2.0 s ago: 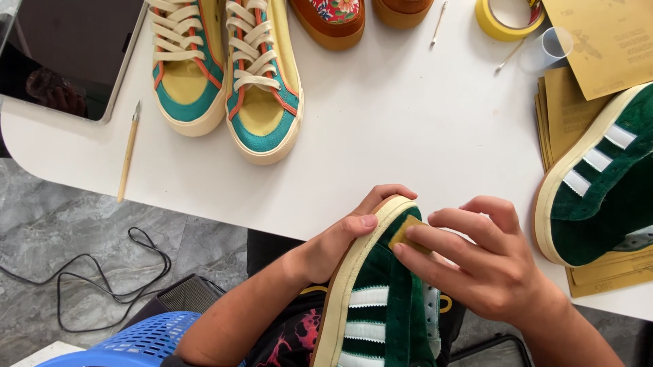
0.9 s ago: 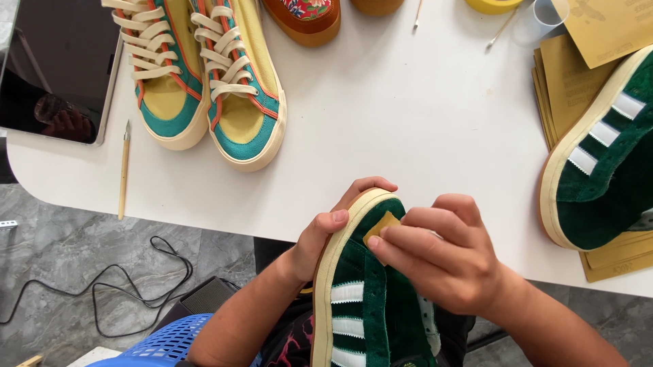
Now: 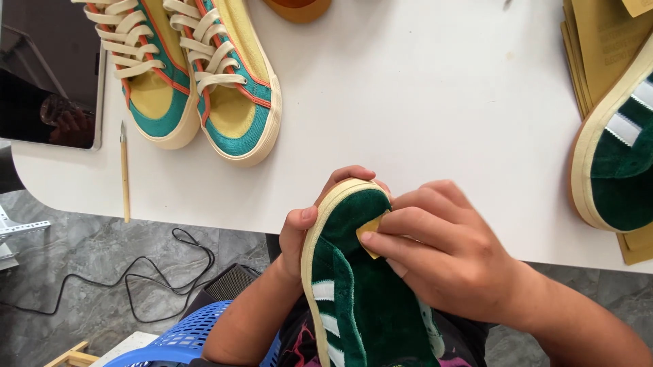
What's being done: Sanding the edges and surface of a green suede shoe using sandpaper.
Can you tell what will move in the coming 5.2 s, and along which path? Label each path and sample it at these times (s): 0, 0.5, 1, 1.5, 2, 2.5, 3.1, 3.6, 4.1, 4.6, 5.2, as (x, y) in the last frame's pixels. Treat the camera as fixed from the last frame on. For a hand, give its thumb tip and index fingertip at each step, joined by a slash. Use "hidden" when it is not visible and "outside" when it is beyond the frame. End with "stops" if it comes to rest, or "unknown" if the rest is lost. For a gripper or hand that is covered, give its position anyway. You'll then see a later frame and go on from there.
green suede shoe with white stripes: (369, 306) (367, 305) (369, 307) (377, 311) (392, 298) (362, 264) (340, 271) (330, 249) (332, 249) (321, 250) (324, 249)
small piece of sandpaper: (371, 234) (371, 247) (381, 246) (444, 227) (463, 236) (471, 225) (449, 210) (412, 237) (412, 220) stops
left hand: (308, 204)/(370, 175) (307, 207)/(371, 178) (309, 207)/(370, 178) (315, 206)/(370, 163) (357, 273)/(348, 214) (368, 366)/(356, 270) (338, 333)/(358, 260) (293, 196)/(365, 201) (356, 259)/(385, 226) (340, 239)/(381, 244) (347, 244)/(383, 247)
right hand: (379, 253)/(366, 237) (380, 267)/(363, 250) (386, 271)/(372, 255) (450, 235)/(449, 226) (480, 237)/(479, 232) (487, 225)/(478, 223) (460, 209)/(453, 199) (423, 239)/(420, 227) (421, 241)/(409, 224) (418, 240)/(405, 223) (407, 244)/(402, 225)

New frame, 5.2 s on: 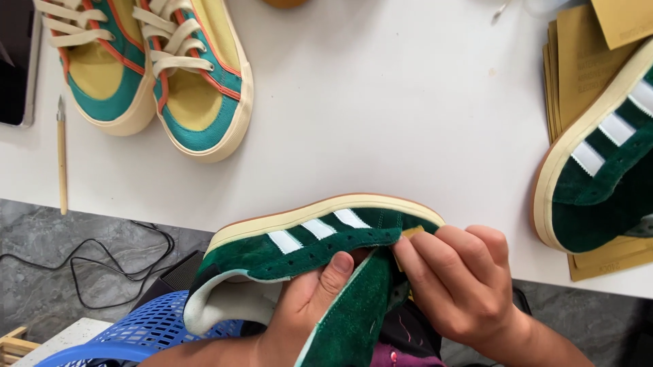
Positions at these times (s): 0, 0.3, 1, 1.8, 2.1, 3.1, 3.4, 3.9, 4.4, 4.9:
green suede shoe with white stripes: (314, 257) (315, 259) (317, 262) (319, 259) (321, 259) (327, 255) (325, 257) (327, 257) (334, 266) (336, 271)
small piece of sandpaper: (410, 236) (410, 238) (417, 258) (416, 226) (420, 232) (424, 225) (416, 226) (424, 224) (458, 234) (447, 225)
left hand: (341, 255)/(377, 255) (340, 258)/(375, 259) (334, 254)/(368, 262) (327, 223)/(370, 238) (331, 220)/(375, 237) (326, 206)/(370, 213) (324, 210)/(369, 218) (326, 207)/(368, 216) (308, 214)/(367, 213) (317, 268)/(370, 242)
right hand: (405, 258)/(401, 238) (407, 260)/(402, 239) (412, 280)/(400, 263) (414, 249)/(402, 235) (415, 250)/(405, 241) (422, 248)/(410, 240) (417, 245)/(405, 238) (421, 241)/(412, 233) (458, 237)/(465, 229) (449, 230)/(449, 216)

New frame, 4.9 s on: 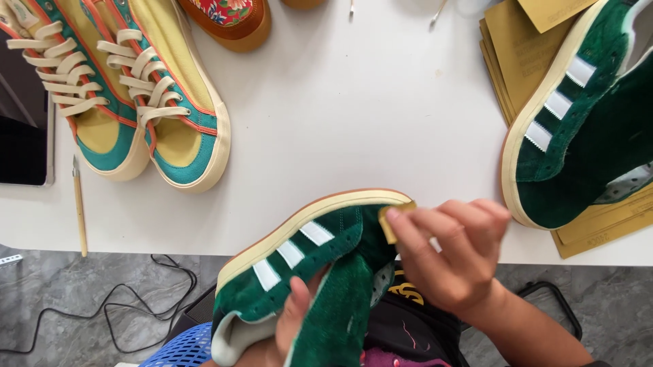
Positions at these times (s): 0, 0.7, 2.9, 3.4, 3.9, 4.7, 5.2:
green suede shoe with white stripes: (311, 277) (300, 285) hidden hidden (291, 301) (285, 274) (282, 279)
small piece of sandpaper: (394, 218) (393, 232) (381, 266) (383, 262) (400, 258) (376, 225) (380, 230)
left hand: (290, 275)/(343, 246) (338, 340)/(329, 264) unknown
right hand: (398, 223)/(392, 209) (384, 245)/(381, 232) (368, 275)/(363, 267) (375, 268)/(368, 258) (395, 262)/(390, 248) (388, 237)/(359, 221) (385, 236)/(365, 226)

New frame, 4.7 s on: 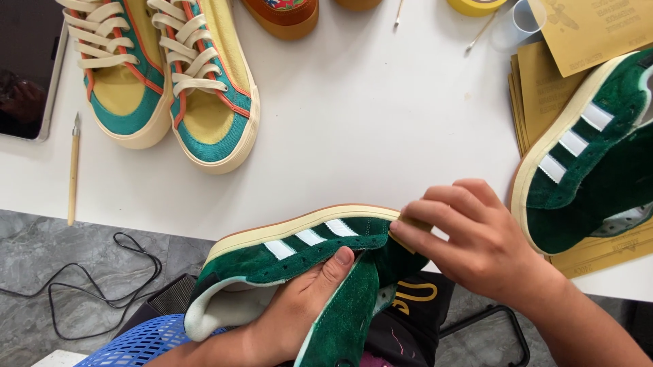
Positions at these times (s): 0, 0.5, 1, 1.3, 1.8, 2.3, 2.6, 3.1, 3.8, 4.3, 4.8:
green suede shoe with white stripes: (306, 267) (304, 272) (309, 275) (309, 277) (307, 275) (307, 278) stops
small piece of sandpaper: (408, 229) (411, 235) (453, 215) (451, 213) (448, 205) (404, 240) (401, 239) (398, 243) (421, 251) (403, 240) (399, 240)
left hand: (346, 247)/(373, 277) (348, 250)/(377, 247) (342, 251)/(370, 251) (341, 249)/(369, 254) (342, 246)/(377, 269) (339, 254)/(368, 261) (345, 264)/(370, 262) (347, 274)/(368, 265) (349, 276)/(369, 274) stops
right hand: (416, 242)/(394, 224) (414, 241)/(398, 229) (454, 225)/(448, 210) (454, 223)/(448, 201) (448, 218)/(447, 201) (410, 254)/(404, 242) (409, 260)/(398, 243) (406, 273)/(397, 256) (427, 254)/(425, 246) (410, 261)/(400, 249) (409, 275)/(398, 259)

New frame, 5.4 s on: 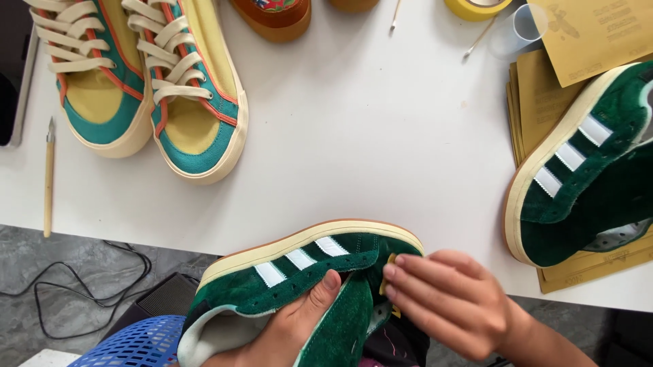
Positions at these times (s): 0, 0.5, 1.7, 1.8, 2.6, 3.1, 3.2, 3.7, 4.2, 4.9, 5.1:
small piece of sandpaper: (390, 277) (404, 239) (409, 259) (398, 272) (399, 272) (388, 276) (396, 284) (455, 263) (402, 255) (397, 261) (409, 259)
left hand: (333, 269)/(351, 264) (327, 266)/(323, 252) (347, 288)/(344, 259) (347, 288)/(343, 261) (334, 285)/(348, 270) (326, 283)/(344, 273) (325, 282)/(340, 270) (305, 274)/(316, 263) (301, 269)/(316, 248) (320, 288)/(326, 263) (318, 286)/(329, 261)
right hand: (403, 295)/(393, 279) (404, 267)/(396, 251) (415, 264)/(410, 258) (410, 271)/(406, 264) (409, 267)/(405, 264) (397, 278)/(398, 274) (400, 284)/(403, 276) (456, 266)/(465, 259) (409, 263)/(411, 252) (404, 268)/(403, 261) (411, 261)/(409, 254)

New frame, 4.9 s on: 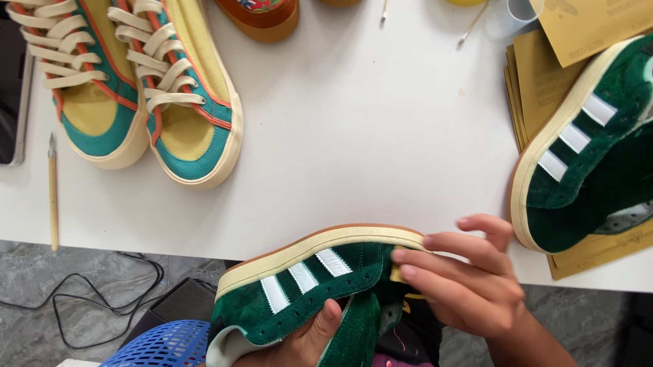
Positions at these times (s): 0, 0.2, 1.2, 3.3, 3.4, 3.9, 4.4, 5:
small piece of sandpaper: (399, 268) (411, 265) (376, 259) (434, 273) (436, 271) (425, 281) (431, 296) (421, 299)
left hand: (329, 296)/(336, 270) (327, 295)/(338, 268) (274, 304)/(337, 283) unknown
right hand: (407, 275)/(405, 268) (413, 268)/(410, 261) (375, 278)/(379, 271) (424, 278)/(439, 262) (423, 273)/(437, 258) (421, 274)/(432, 261) (419, 287)/(438, 276) (412, 292)/(428, 285)

